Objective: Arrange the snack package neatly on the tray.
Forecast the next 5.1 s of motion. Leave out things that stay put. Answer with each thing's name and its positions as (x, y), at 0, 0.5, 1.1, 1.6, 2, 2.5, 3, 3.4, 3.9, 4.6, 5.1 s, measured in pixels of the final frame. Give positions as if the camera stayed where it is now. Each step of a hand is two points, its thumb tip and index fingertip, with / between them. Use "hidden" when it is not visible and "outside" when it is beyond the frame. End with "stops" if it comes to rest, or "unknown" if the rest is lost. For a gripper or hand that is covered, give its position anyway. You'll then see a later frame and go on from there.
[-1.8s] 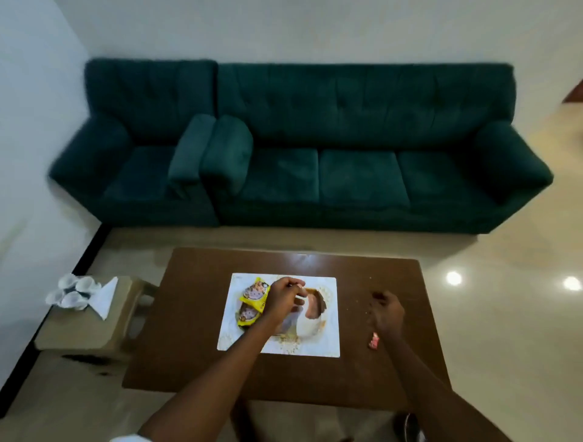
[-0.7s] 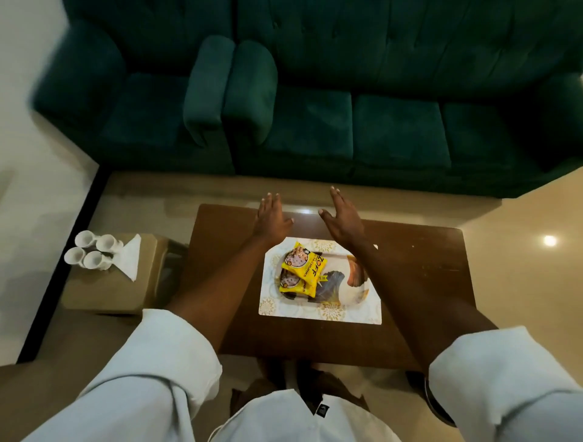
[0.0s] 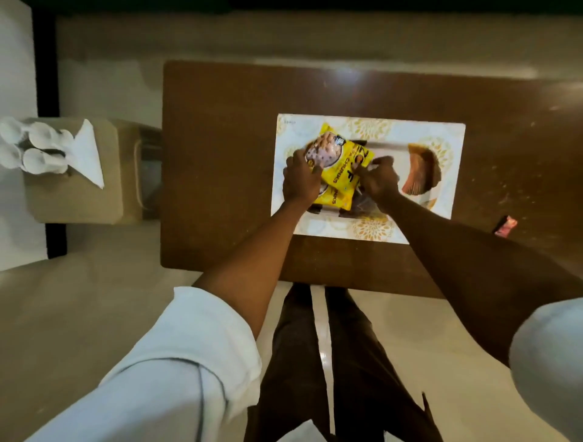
yellow ZOFF snack packet: (337, 158) (334, 165) (331, 170) (339, 176) (333, 178) (318, 168) (320, 167) (318, 190) (319, 194) stops
yellow ZOFF snack packet: (333, 195) (333, 195) (334, 203) (345, 202) (353, 181) (316, 138) (319, 133) (318, 147) (318, 147) (323, 148) (324, 147)
left hand: (318, 166)/(306, 160) (307, 181)/(303, 181) (316, 189)/(314, 192) (338, 175)/(324, 130) (325, 178)/(322, 168) (304, 160)/(294, 158) (307, 163)/(297, 155) (304, 189)/(288, 181) (298, 188)/(287, 185) (299, 162)/(295, 162) (298, 156)/(294, 157)
right hand: (354, 165)/(371, 167) (359, 160)/(361, 155) (335, 172)/(339, 178) (337, 177)/(347, 161) (349, 160)/(366, 142) (334, 165)/(335, 172) (332, 168)/(343, 156) (338, 197)/(343, 187) (343, 198)/(346, 195) (343, 154)/(343, 151) (356, 175)/(360, 184)

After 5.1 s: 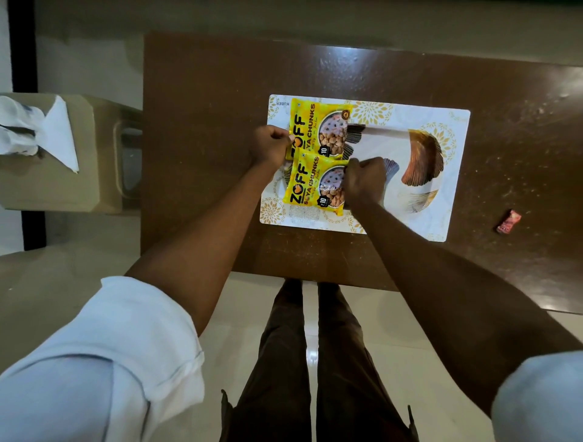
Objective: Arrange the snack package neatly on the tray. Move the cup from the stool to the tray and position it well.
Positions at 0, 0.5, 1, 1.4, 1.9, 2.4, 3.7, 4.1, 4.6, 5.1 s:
yellow ZOFF snack packet: (320, 130) (318, 130) (315, 130) (314, 130) (308, 132) stops
small white cup: (12, 142) (12, 142) (12, 142) (12, 142) (12, 142) (12, 142) (12, 142) (12, 142) (6, 138) outside
small white cup: (16, 113) (16, 113) (16, 113) (16, 113) (16, 113) (16, 113) (16, 113) (16, 113) (12, 120) outside
left hand: (290, 139)/(287, 141) (285, 141)/(283, 141) (285, 148)/(283, 146) (283, 148)/(279, 148) (205, 34)/outside unknown
right hand: (354, 161)/(357, 171) (338, 169)/(343, 166) (335, 168)/(338, 156) (338, 166)/(341, 156) (361, 13)/outside unknown

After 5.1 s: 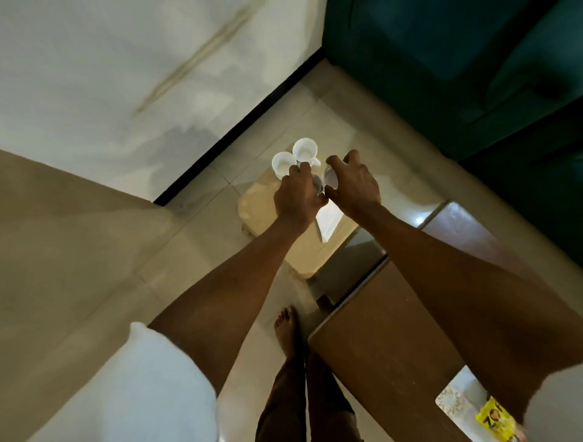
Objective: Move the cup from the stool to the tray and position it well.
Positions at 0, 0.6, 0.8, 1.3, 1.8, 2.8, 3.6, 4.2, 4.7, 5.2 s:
small white cup: (315, 184) hidden hidden hidden hidden outside outside stops
small white cup: (332, 178) hidden hidden hidden hidden outside stops

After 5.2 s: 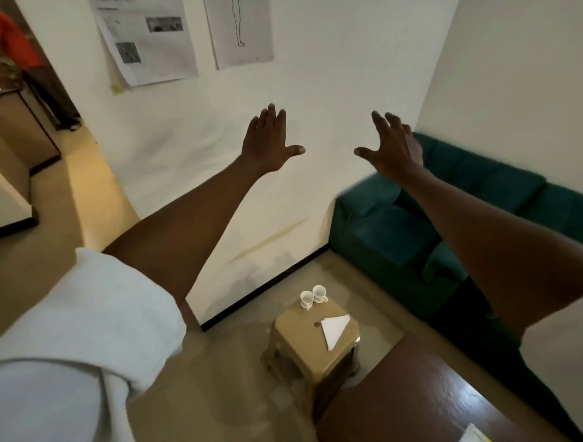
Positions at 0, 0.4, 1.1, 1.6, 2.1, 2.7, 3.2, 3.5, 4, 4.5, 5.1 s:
small white cup: (307, 299) (307, 299) (309, 294) (317, 258) (409, 153) outside outside outside outside outside outside
small white cup: (320, 293) (320, 293) (316, 293) (323, 261) (450, 151) outside outside outside outside outside outside
left hand: (304, 149)/(279, 115) (316, 245)/(300, 226) (313, 304)/(308, 288) (322, 260)/(318, 248) (411, 165)/(408, 153) outside outside outside outside outside outside
right hand: (355, 154)/(375, 118) (327, 249)/(323, 227) (320, 304)/(313, 286) (323, 264)/(323, 251) (444, 160)/(449, 146) outside outside outside outside outside outside

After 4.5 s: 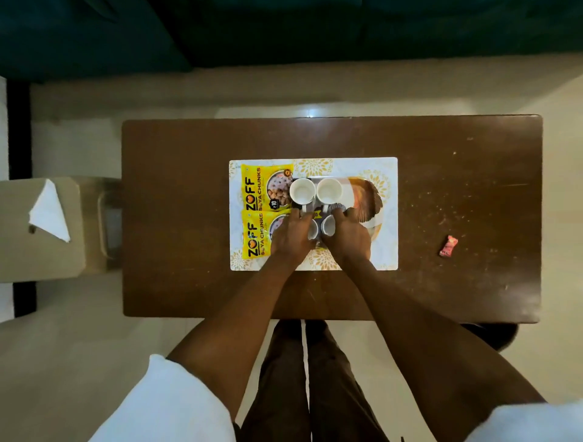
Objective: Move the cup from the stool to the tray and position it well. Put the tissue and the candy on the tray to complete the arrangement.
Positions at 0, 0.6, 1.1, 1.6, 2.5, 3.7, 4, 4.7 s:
folded white tissue: (49, 211) (49, 211) (49, 211) (49, 211) (49, 211) (49, 211) (37, 208) outside
left hand: (314, 242)/(311, 206) (308, 245)/(307, 211) (224, 187)/(192, 130) unknown
right hand: (323, 234)/(335, 214) (315, 237)/(331, 208) (303, 151)/(332, 84) unknown

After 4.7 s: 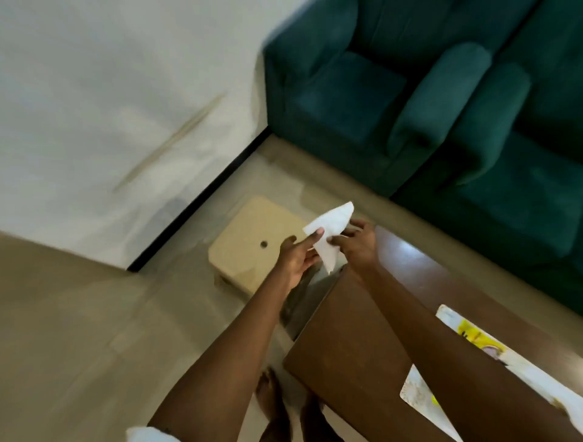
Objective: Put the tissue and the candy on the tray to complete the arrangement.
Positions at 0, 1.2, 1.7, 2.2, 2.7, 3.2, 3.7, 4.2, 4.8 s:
folded white tissue: (330, 232) hidden hidden outside (568, 439) (539, 421) stops

